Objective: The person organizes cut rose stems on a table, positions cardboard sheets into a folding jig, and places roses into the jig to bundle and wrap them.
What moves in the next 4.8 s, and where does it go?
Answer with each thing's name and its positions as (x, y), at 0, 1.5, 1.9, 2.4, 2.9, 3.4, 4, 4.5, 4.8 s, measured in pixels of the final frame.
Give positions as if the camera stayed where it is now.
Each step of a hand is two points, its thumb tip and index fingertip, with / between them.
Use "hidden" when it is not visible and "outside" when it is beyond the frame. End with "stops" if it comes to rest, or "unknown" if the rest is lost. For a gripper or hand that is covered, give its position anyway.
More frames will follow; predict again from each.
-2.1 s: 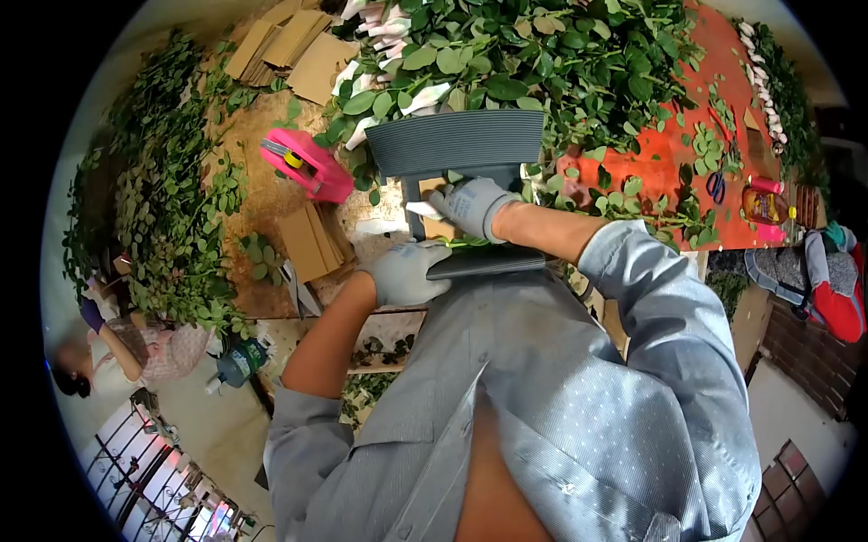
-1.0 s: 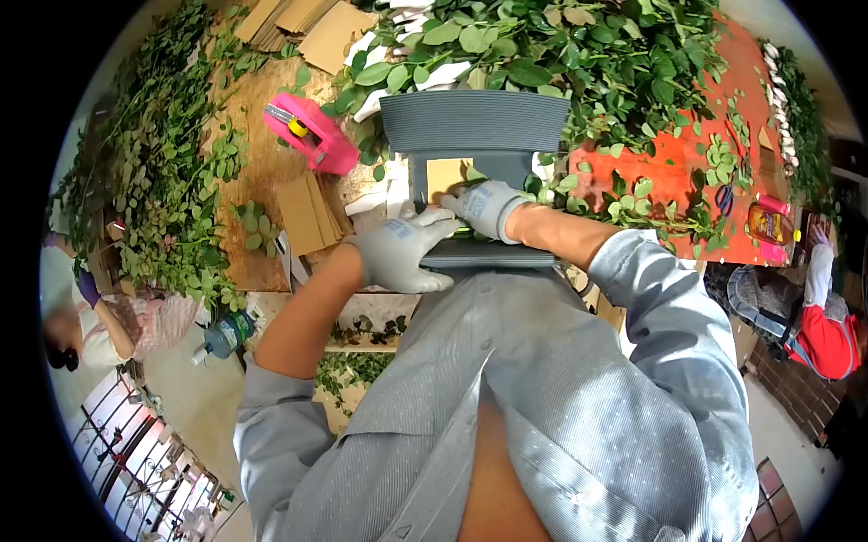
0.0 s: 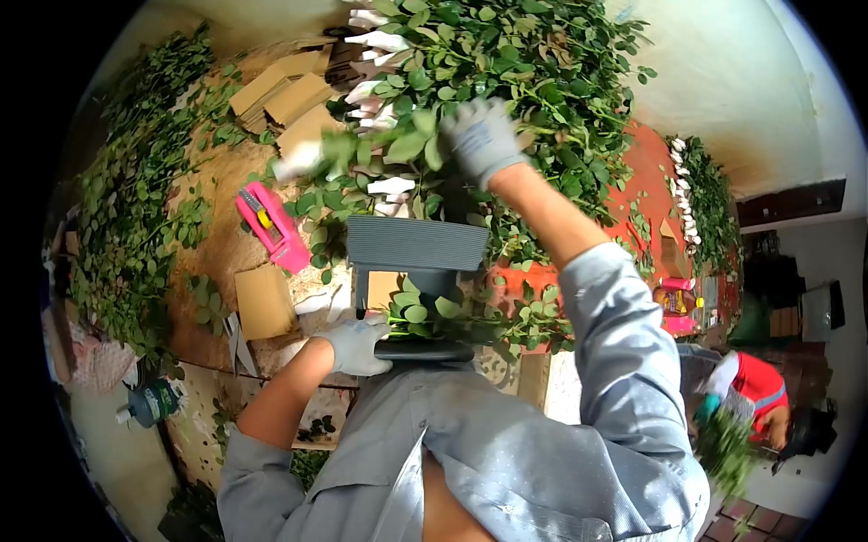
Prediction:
leafy rose stem with white-sleeved bud: (441, 141) (463, 303) (467, 299) stops
left hand: (384, 366)/(387, 327) (394, 345)/(393, 329) (364, 301)/(357, 295) (379, 330)/(392, 319) (386, 337)/(377, 324) (384, 333)/(382, 318) (387, 337)/(378, 321) (387, 341)/(383, 320) (382, 334)/(377, 323)
right hand: (456, 132)/(454, 127) (398, 304)/(383, 290) (407, 296)/(389, 283) (399, 302)/(384, 290) (477, 488)/(480, 463) (644, 502)/(687, 486) (690, 493)/(732, 475) (704, 494)/(748, 480) (702, 501)/(751, 486)

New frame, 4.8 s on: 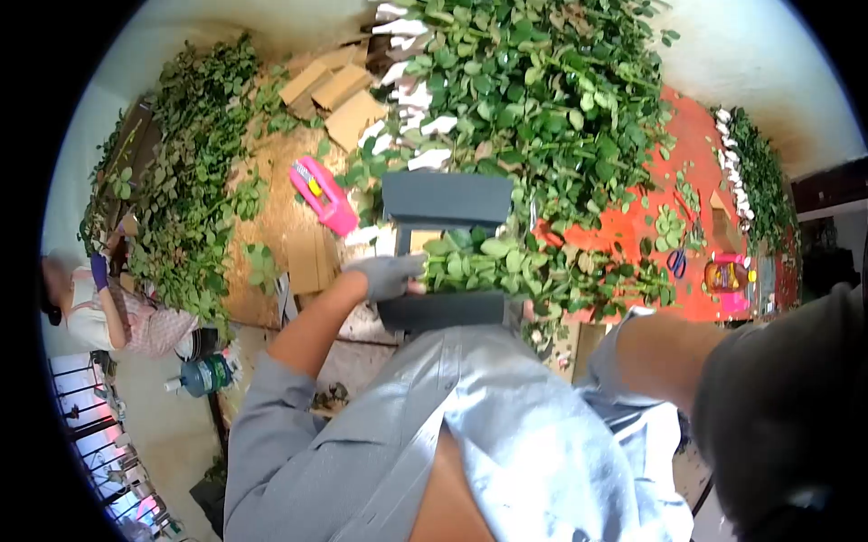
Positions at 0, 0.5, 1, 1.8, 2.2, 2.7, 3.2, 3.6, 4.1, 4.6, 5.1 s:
leafy rose stem with white-sleeved bud: hidden hidden hidden (542, 170) (560, 90) (548, 98) (547, 128) (534, 140) (535, 188) stops
leafy rose stem with white-sleeved bud: hidden hidden hidden hidden hidden hidden hidden hidden hidden (564, 164) (578, 182)

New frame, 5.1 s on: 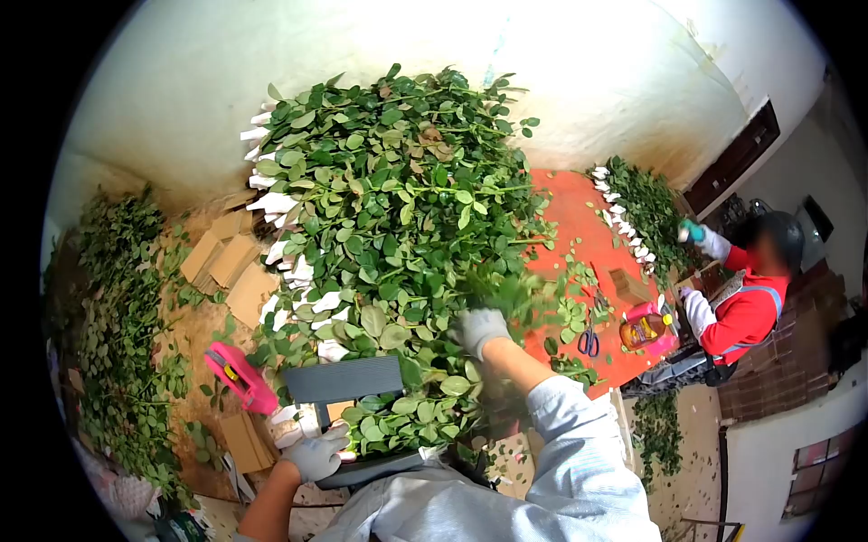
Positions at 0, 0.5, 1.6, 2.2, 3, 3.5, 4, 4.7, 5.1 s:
leafy rose stem with white-sleeved bud: (468, 312) (459, 314) (441, 306) (446, 258) (437, 254) stops
leafy rose stem with white-sleeved bud: hidden hidden hidden hidden (453, 299) (429, 399) (408, 406) stops
left hand: (337, 457)/(346, 447) (336, 456)/(346, 446) (337, 457)/(347, 444) (338, 455)/(345, 445) (340, 455)/(345, 443) (336, 459)/(347, 443) (337, 457)/(349, 444) (322, 418)/(322, 404) (282, 427)/(280, 423)
right hand: (450, 334)/(467, 322) (460, 324)/(459, 318) (420, 328)/(407, 315) (431, 302)/(425, 284) (496, 325)/(481, 303) (452, 404)/(447, 397) (357, 418)/(353, 409) (355, 411)/(345, 401) (355, 411)/(344, 402)

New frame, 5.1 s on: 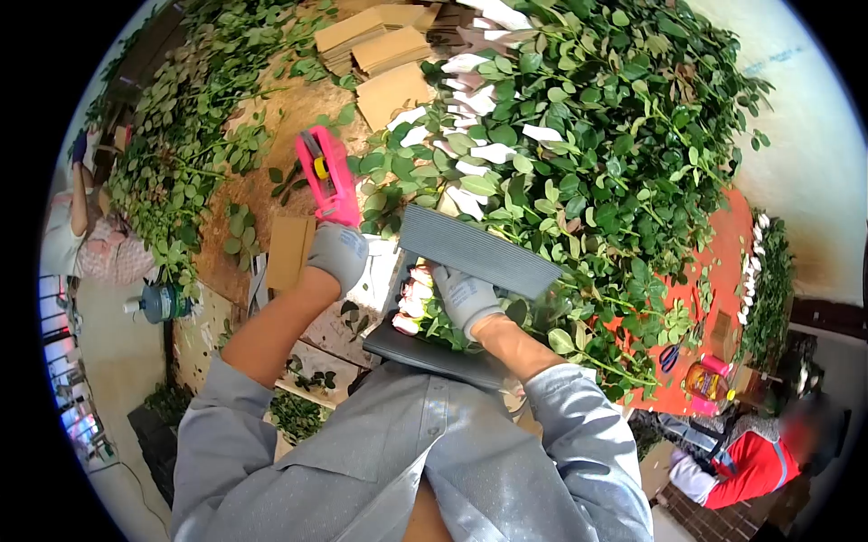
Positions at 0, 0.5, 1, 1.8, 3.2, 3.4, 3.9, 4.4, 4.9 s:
leafy rose stem with white-sleeved bud: (637, 173) (637, 173) (633, 182) (595, 216) (552, 324) (521, 304) (513, 307) (516, 318) (518, 307)
left hand: (350, 258)/(349, 251) (405, 318)/(424, 300) (404, 319)/(422, 300) (399, 317)/(426, 299) (409, 321)/(426, 300) (400, 324)/(422, 307) (396, 318)/(423, 297) (395, 317)/(420, 303) (408, 286)/(420, 265)
right hand: (448, 284)/(442, 267) (443, 290)/(436, 271) (616, 170)/(623, 157) (568, 224)/(566, 214) (562, 344)/(569, 335) (520, 317)/(528, 309) (517, 328)/(522, 321) (449, 329)/(449, 316) (439, 279)/(446, 266)

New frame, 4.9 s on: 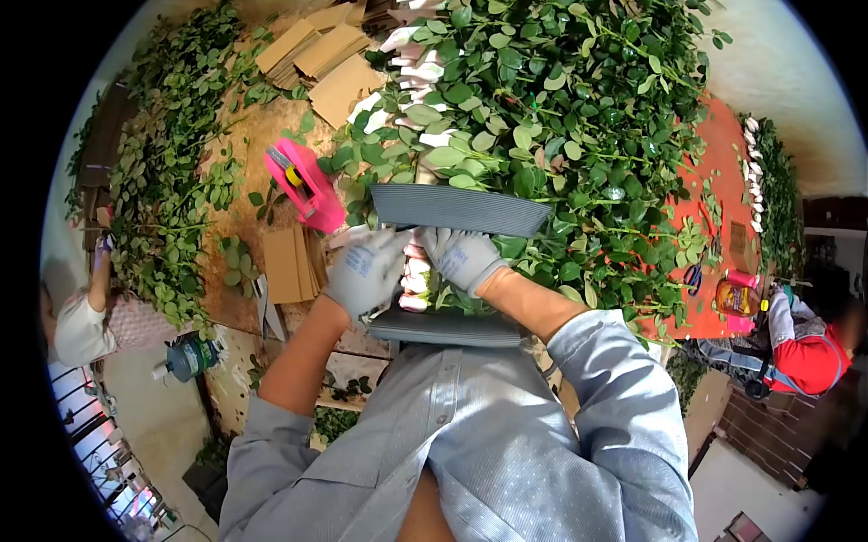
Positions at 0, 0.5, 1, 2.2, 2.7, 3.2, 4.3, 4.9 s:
left hand: (400, 261)/(407, 237) (389, 249)/(392, 240) (366, 266)/(361, 253) (415, 263)/(412, 247) (328, 258)/(325, 255) (377, 264)/(340, 227) (336, 386)/(322, 360) (380, 391)/(380, 384)
right hand: (431, 247)/(435, 233) (438, 247)/(431, 226) (447, 245)/(436, 226) (438, 253)/(438, 238) (428, 267)/(425, 240) (445, 293)/(446, 269) (438, 336)/(442, 310) (424, 424)/(426, 405)

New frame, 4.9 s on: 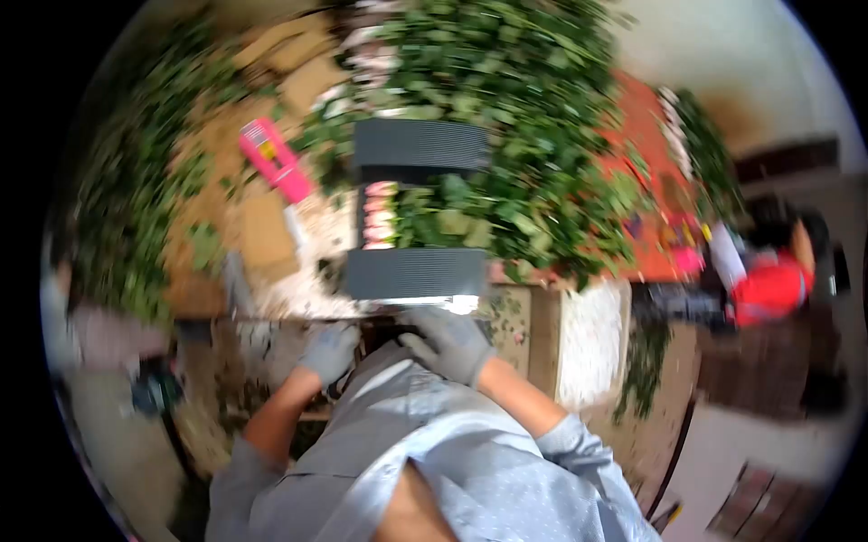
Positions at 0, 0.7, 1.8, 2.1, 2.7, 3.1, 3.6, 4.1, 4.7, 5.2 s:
large dark gray corrugated sheet: hidden hidden (386, 347) (370, 416) (142, 328) (445, 54) (415, 111) (417, 115) (459, 160) (447, 148)
left hand: (354, 349)/(353, 341) (423, 446)/(421, 443) (402, 446)/(392, 431) (382, 457)/(352, 431) (177, 481)/(143, 454) (351, 206)/(335, 212) (370, 231)/(351, 243) (363, 250)/(357, 244) stops
right hand: (405, 339)/(405, 320) (412, 357)/(413, 339) (398, 383)/(403, 377) (364, 418)/(360, 410) (372, 423)/(357, 387) (530, 117)/(513, 115) (476, 155)/(469, 153) (474, 162)/(467, 161) (472, 186)/(479, 191) (455, 184)/(479, 198)

